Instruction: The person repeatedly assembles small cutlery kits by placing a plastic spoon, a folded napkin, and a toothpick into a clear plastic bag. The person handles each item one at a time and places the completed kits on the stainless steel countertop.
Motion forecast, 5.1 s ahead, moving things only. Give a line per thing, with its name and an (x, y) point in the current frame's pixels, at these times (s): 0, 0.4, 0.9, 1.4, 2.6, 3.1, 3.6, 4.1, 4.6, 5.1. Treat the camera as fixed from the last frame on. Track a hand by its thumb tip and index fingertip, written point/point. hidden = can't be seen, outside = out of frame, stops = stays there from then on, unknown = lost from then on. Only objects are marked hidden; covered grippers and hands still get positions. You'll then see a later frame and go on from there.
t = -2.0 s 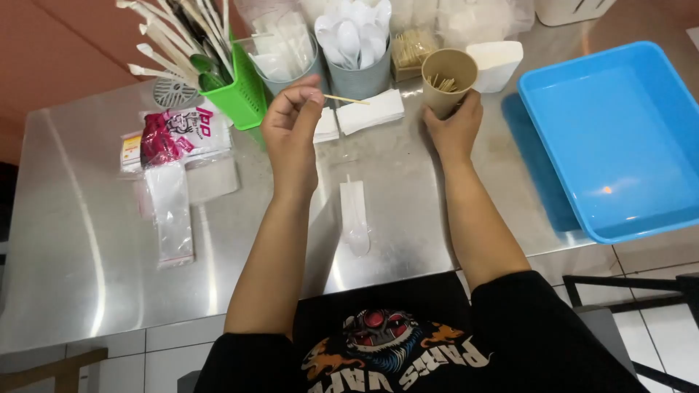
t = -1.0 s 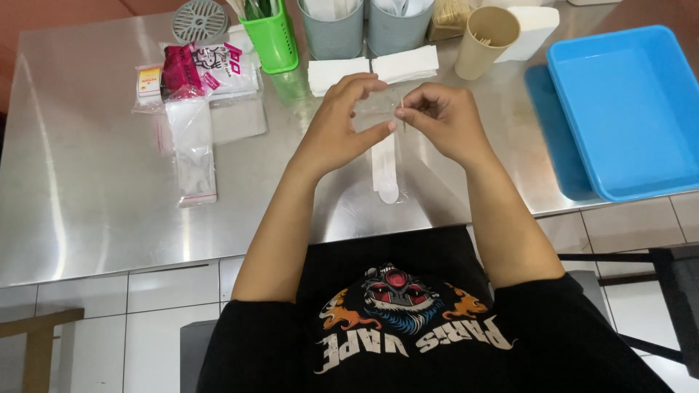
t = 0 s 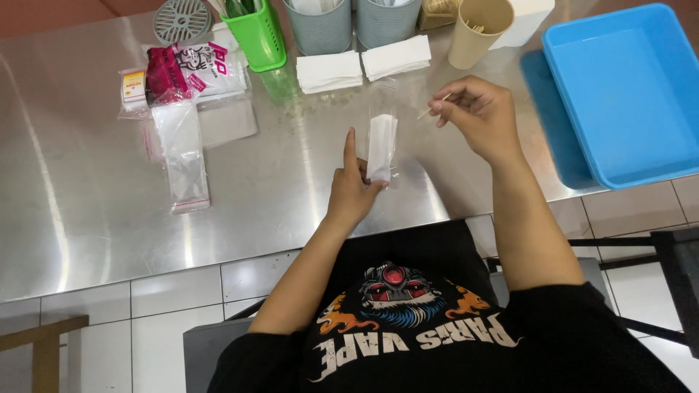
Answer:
wooden toothpick: (433, 107) (405, 98) hidden hidden (373, 150) hidden hidden hidden hidden hidden
clear bag with spoon and napkin: (382, 140) (380, 139) (381, 140) (382, 138) (365, 114) outside outside outside outside outside
left hand: (384, 186)/(350, 132) (381, 181)/(348, 130) (382, 178)/(349, 130) (383, 178)/(350, 127) (364, 141)/(362, 127) (326, 37)/(302, 6) (324, 23)/outside (314, 19)/outside (312, 23)/outside (309, 22)/(307, 17)
right hand: (433, 103)/(437, 96) (389, 107)/(393, 104) (396, 129)/(398, 130) (396, 125)/(398, 120) (358, 92)/(366, 84) outside outside outside outside outside

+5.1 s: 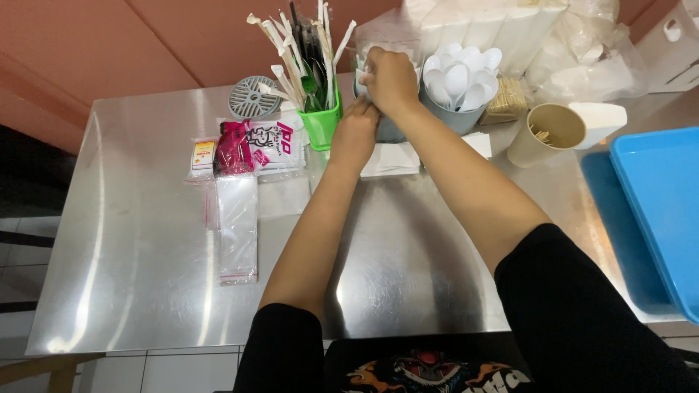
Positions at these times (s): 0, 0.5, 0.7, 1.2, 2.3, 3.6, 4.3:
left hand: (377, 118)/(375, 112) (378, 117)/(376, 107) (382, 118)/(377, 105) (405, 223)/(402, 200) (407, 272)/(407, 265) (261, 265)/(245, 267) (255, 237)/(252, 241)
right hand: (368, 78)/(372, 74) (380, 76)/(397, 37) (433, 115)/(444, 101) (462, 239)/(465, 232) (467, 247)/(471, 245) (302, 210)/(294, 208) (298, 196)/(307, 198)

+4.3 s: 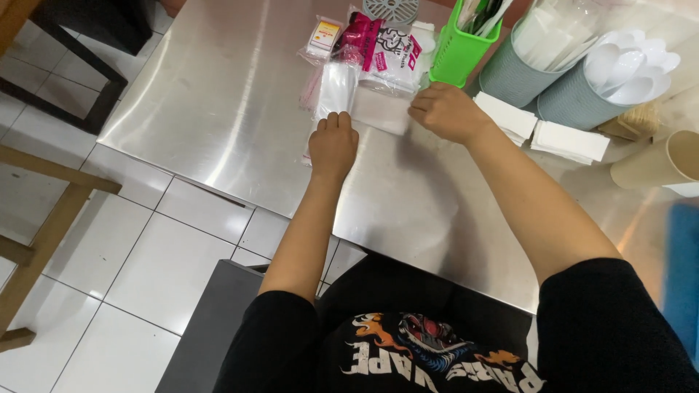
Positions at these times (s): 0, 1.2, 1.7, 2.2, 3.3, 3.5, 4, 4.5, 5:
clear plastic bag: (384, 109) (506, 224) (517, 222) stops
white plastic spoon: hidden hidden hidden hidden (632, 84) (653, 83) (668, 126) (687, 181) (542, 290)
left hand: (348, 130)/(344, 132) (503, 233)/(510, 222) (502, 255)/(515, 216) (503, 262)/(516, 217) (499, 259)/(518, 213) (500, 259)/(517, 212) (501, 261)/(517, 214) (503, 261)/(517, 214) (508, 263)/(518, 215)
right hand: (414, 107)/(421, 112) (520, 234)/(521, 214) (515, 265)/(529, 227) (515, 266)/(531, 227) (617, 84)/(614, 90) (647, 74)/(642, 81) outside (690, 161)/outside (542, 289)/(535, 301)

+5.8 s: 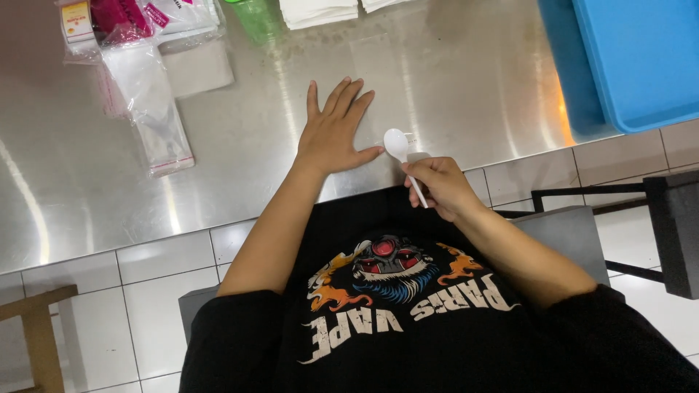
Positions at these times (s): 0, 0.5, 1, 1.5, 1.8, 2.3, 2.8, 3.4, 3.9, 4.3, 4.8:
clear plastic bag: (387, 104) (379, 102) (424, 100) (427, 49) (426, 52) (446, 30) (438, 21) (448, 26) (454, 25) (457, 32) (422, 38)
white plastic spoon: (406, 166) (408, 141) (437, 89) (442, 27) (430, 56) (450, 28) (436, 19) (434, 19) (432, 25) (423, 46) (394, 65)
left hand: (386, 149)/(373, 95) (383, 119)/(383, 108) (415, 113)/(413, 98) (411, 60)/(428, 56) (423, 48)/(429, 42) (414, 99)/(425, 80) (415, 82)/(424, 87) (429, 102)/(432, 66) (431, 103)/(430, 53) (430, 101)/(429, 50) (403, 82)/(405, 47)
right hand: (406, 166)/(404, 182) (411, 146)/(405, 158) (465, 78)/(465, 62) outside outside outside outside outside outside outside outside

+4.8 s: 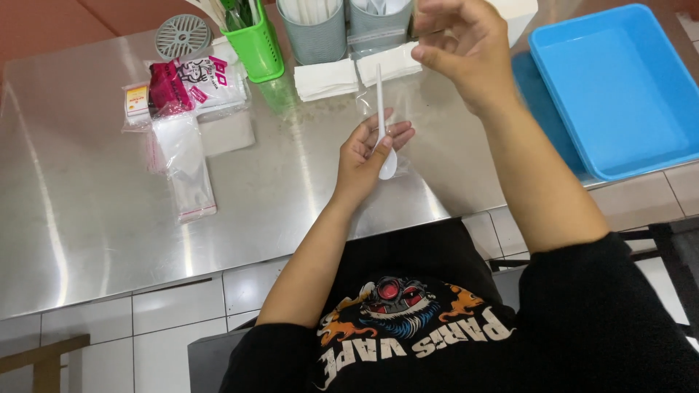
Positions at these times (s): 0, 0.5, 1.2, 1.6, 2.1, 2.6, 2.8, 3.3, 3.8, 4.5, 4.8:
clear plastic bag: (383, 107) (378, 131) (377, 146) (370, 137) stops
white plastic spoon: (382, 124) (380, 143) (377, 163) stops
folded white napkin: hidden (388, 59) (388, 59) (388, 59) (388, 59) (385, 59) (381, 56) (353, 133) (368, 153) (384, 147) (425, 100)
left hand: (390, 137)/(391, 111) (367, 139)/(370, 128) (362, 158)/(359, 146) (355, 153)/(357, 146) (349, 150)/(354, 144) (348, 151)/(353, 145) (347, 152)/(353, 145) (343, 128)/(363, 123) (375, 140)/(389, 145) (377, 158)/(382, 164) (377, 168)/(361, 143)
right hand: (407, 56)/(418, 23) (390, 134)/(389, 126) (390, 151)/(396, 135) (412, 117)/(412, 114) (411, 49)/(418, 41) (418, 50)/(418, 43) (416, 48)/(415, 45) (371, 151)/(369, 158) (381, 144)/(382, 106) (400, 139)/(391, 123) (436, 104)/(435, 94)

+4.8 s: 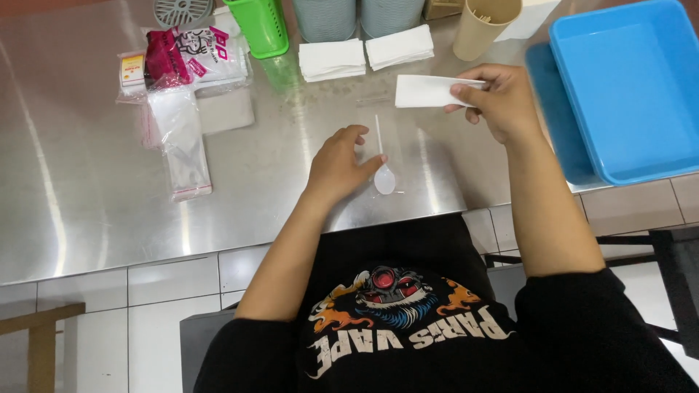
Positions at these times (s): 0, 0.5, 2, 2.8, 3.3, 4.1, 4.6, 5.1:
clear plastic bag: (380, 145) (386, 137) (413, 132) (428, 124) (420, 123) (407, 119) (406, 116) (396, 86)
white plastic spoon: (381, 156) (390, 146) (405, 161) (403, 146) (398, 144) (355, 153) (348, 153) (351, 130)
folded white napkin: (439, 92) (461, 121) (439, 111) (470, 79) (471, 84) (425, 113) (418, 113) (396, 90)
left hand: (382, 160)/(368, 133) (394, 193)/(363, 137) (387, 177)/(368, 128) (372, 146)/(383, 141) (368, 146)/(373, 160) (354, 144)/(369, 141) (350, 144)/(366, 140) (344, 138)/(363, 138)
right hand: (449, 95)/(449, 85) (471, 124)/(473, 117) (464, 79)/(454, 90) (474, 64)/(493, 71) (479, 69)/(477, 49) (467, 83)/(451, 79) (451, 91)/(455, 66) (452, 74)/outside

